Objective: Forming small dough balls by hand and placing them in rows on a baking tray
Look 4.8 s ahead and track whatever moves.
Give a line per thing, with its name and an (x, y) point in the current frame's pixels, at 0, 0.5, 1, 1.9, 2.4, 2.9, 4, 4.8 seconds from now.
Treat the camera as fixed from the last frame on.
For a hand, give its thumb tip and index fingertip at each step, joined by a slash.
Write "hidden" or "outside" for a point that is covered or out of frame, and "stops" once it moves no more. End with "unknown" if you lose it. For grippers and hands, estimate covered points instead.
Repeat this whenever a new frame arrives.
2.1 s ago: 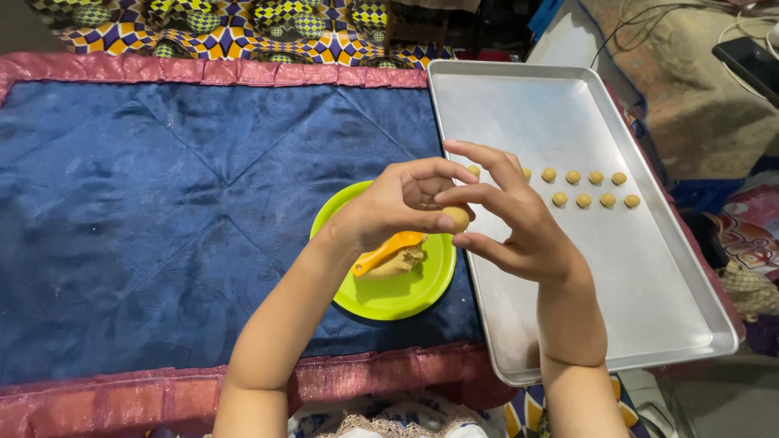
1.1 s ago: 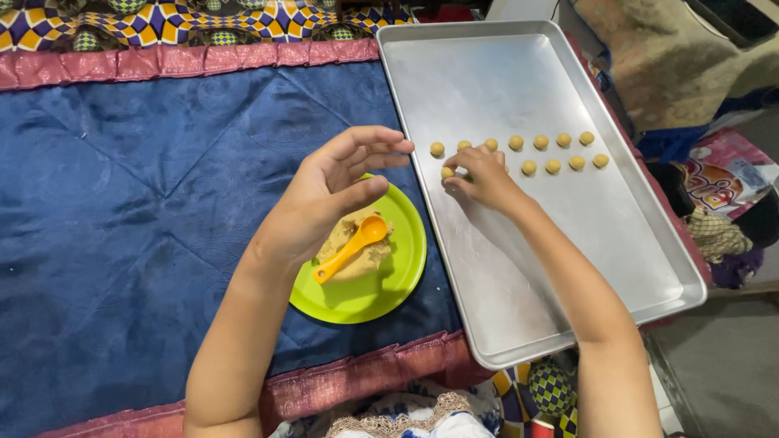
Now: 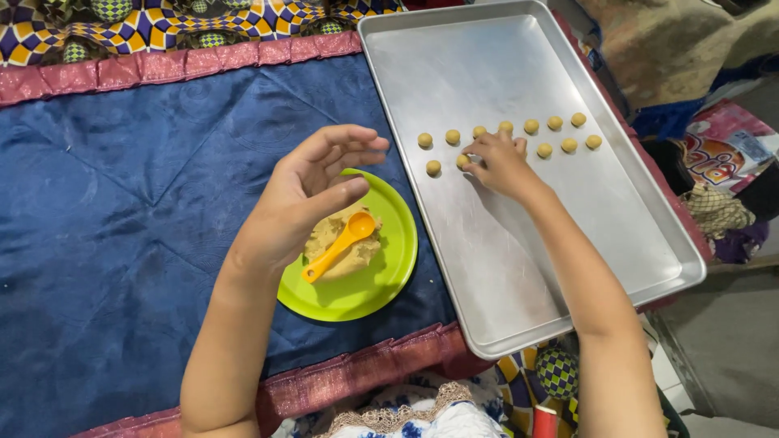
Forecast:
orange measuring spoon: (340, 246) (340, 246) (340, 246) (340, 246) (340, 246) (344, 232) (266, 216) (274, 213)
left hand: (361, 193)/(371, 139) (365, 194)/(373, 141) (365, 189)/(376, 140) (369, 185)/(383, 143) (381, 208)/(396, 166) (338, 252)/(328, 237) (267, 229)/(260, 228) (272, 225)/(266, 225)
right hand: (466, 168)/(465, 157) (435, 174)/(438, 161) (481, 138)/(475, 124) (522, 137)/(522, 120) (520, 148)/(527, 145) (396, 202)/(389, 188) (330, 227)/(321, 216) (333, 178)/(319, 166)

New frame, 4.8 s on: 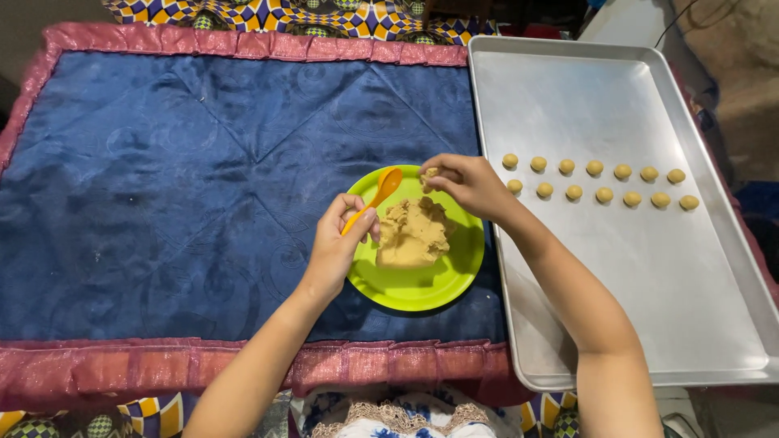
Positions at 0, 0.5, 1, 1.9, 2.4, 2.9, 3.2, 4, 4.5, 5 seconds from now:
orange measuring spoon: (374, 201) (374, 205) (377, 203) (379, 203) (382, 206) (385, 205) stops
small piece of dough: (430, 180) (431, 183) (433, 186) (451, 190) (463, 178) (452, 181) (460, 193) (468, 185) (474, 180) (467, 185)
left hand: (370, 211)/(365, 209) (371, 214)/(366, 212) (373, 214)/(367, 212) (372, 216)/(378, 206) (376, 219)/(383, 210) (378, 220)/(385, 210) (379, 220)/(385, 210) (382, 223)/(390, 213) stops
right hand: (429, 182)/(419, 169) (429, 210)/(412, 187) (436, 187)/(418, 173) (451, 195)/(435, 185) (449, 187)/(443, 154) (456, 202)/(442, 151) (459, 194)/(442, 183) (457, 189)/(443, 181) (466, 186)/(456, 137) (464, 198)/(442, 157)

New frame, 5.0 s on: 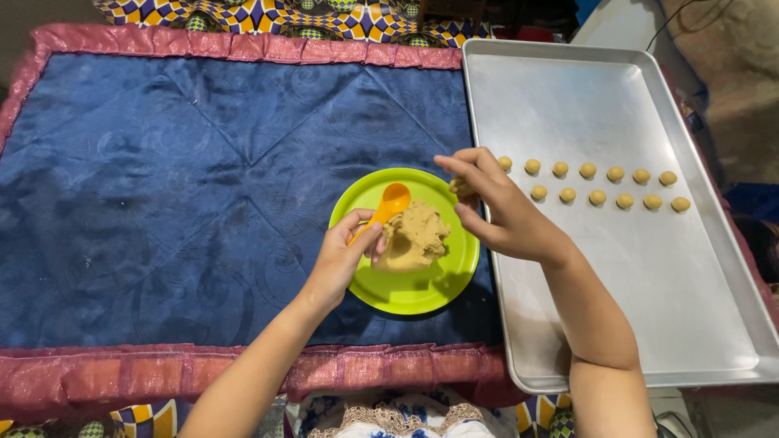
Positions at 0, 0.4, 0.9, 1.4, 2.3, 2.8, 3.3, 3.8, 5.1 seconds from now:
orange measuring spoon: (385, 211) (386, 212) (388, 214) (389, 220) (399, 242) (398, 239) (397, 239) (384, 220) (390, 219)
small piece of dough: (461, 186) (462, 176) (441, 198) (421, 208) (421, 221) (422, 221) (418, 223) (401, 200) (443, 188)
left hand: (378, 226)/(387, 216) (379, 227)/(389, 217) (379, 229)/(388, 219) (383, 234)/(392, 225) (396, 252)/(403, 244) (394, 248)/(403, 242) (395, 248)/(403, 240) (378, 233)/(386, 227) (390, 226)/(392, 223)
right hand: (458, 199)/(436, 158) (460, 178)/(444, 160) (442, 209)/(421, 181) (426, 213)/(406, 179) (418, 227)/(406, 217) (421, 231)/(404, 206) (411, 210)/(402, 205) (416, 226)/(406, 192) (436, 192)/(428, 178)

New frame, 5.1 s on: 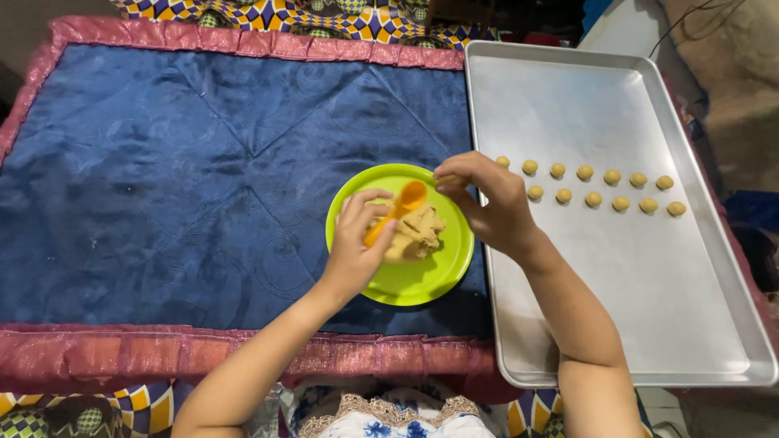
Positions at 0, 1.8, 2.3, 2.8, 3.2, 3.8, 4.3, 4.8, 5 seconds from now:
orange measuring spoon: (396, 212) (437, 233) stops
left hand: (395, 218)/(396, 216) (473, 225)/(520, 164) (461, 167)/(501, 146) (498, 154)/(523, 156) (471, 165)/(508, 145) (471, 171)/(512, 165) (444, 197)/(524, 156) (476, 241)/(541, 187) (475, 184)/(521, 153)
right hand: (441, 186)/(434, 171) (460, 250)/(450, 170) (445, 259)/(430, 184) (452, 318)/(404, 230) (442, 329)/(389, 242) (456, 271)/(448, 170) (449, 321)/(398, 230) (459, 280)/(432, 188) (443, 324)/(402, 229)

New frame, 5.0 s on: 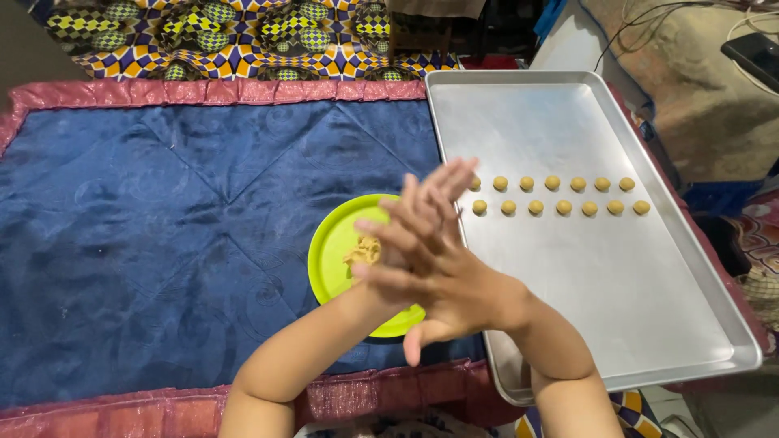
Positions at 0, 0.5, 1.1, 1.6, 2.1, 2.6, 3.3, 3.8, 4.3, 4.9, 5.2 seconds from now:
left hand: (425, 208)/(467, 173) (420, 266)/(468, 190) (430, 200)/(469, 164) (409, 179)/(455, 151) (440, 284)/(488, 198) (425, 195)/(469, 183) (439, 202)/(476, 173) (403, 217)/(455, 166) (432, 247)/(481, 189) (419, 180)/(473, 164) (416, 210)/(458, 162)
right hand: (406, 354)/(356, 261) (413, 330)/(365, 243) (412, 269)/(393, 189) (408, 339)/(355, 242) (422, 316)/(381, 217) (409, 280)/(390, 194) (411, 287)/(389, 189) (413, 336)/(358, 241) (412, 287)/(382, 201) (410, 335)/(352, 243) (411, 285)/(380, 187)

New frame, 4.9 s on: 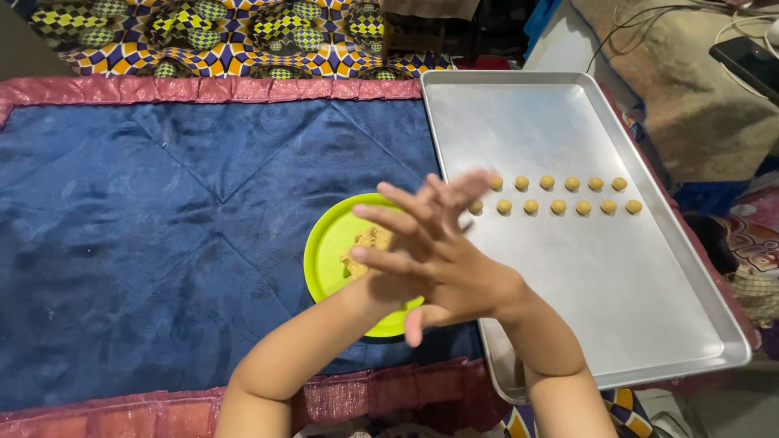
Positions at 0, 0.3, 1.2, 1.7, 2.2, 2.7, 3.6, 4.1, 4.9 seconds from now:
small piece of dough: hidden hidden hidden hidden hidden hidden hidden (400, 203) (455, 204)
left hand: (418, 179)/(470, 163) (415, 209)/(456, 161) (440, 203)/(476, 170) (416, 212)/(459, 168) (436, 221)/(478, 174) (425, 234)/(450, 178) (423, 266)/(491, 177) (393, 161)/(432, 144) (455, 214)/(470, 178)
right hand: (410, 333)/(351, 242) (410, 284)/(379, 186) (425, 299)/(380, 208) (408, 280)/(376, 192) (417, 306)/(362, 222) (408, 274)/(385, 185) (409, 313)/(365, 222) (408, 226)/(404, 188) (443, 206)/(455, 186)

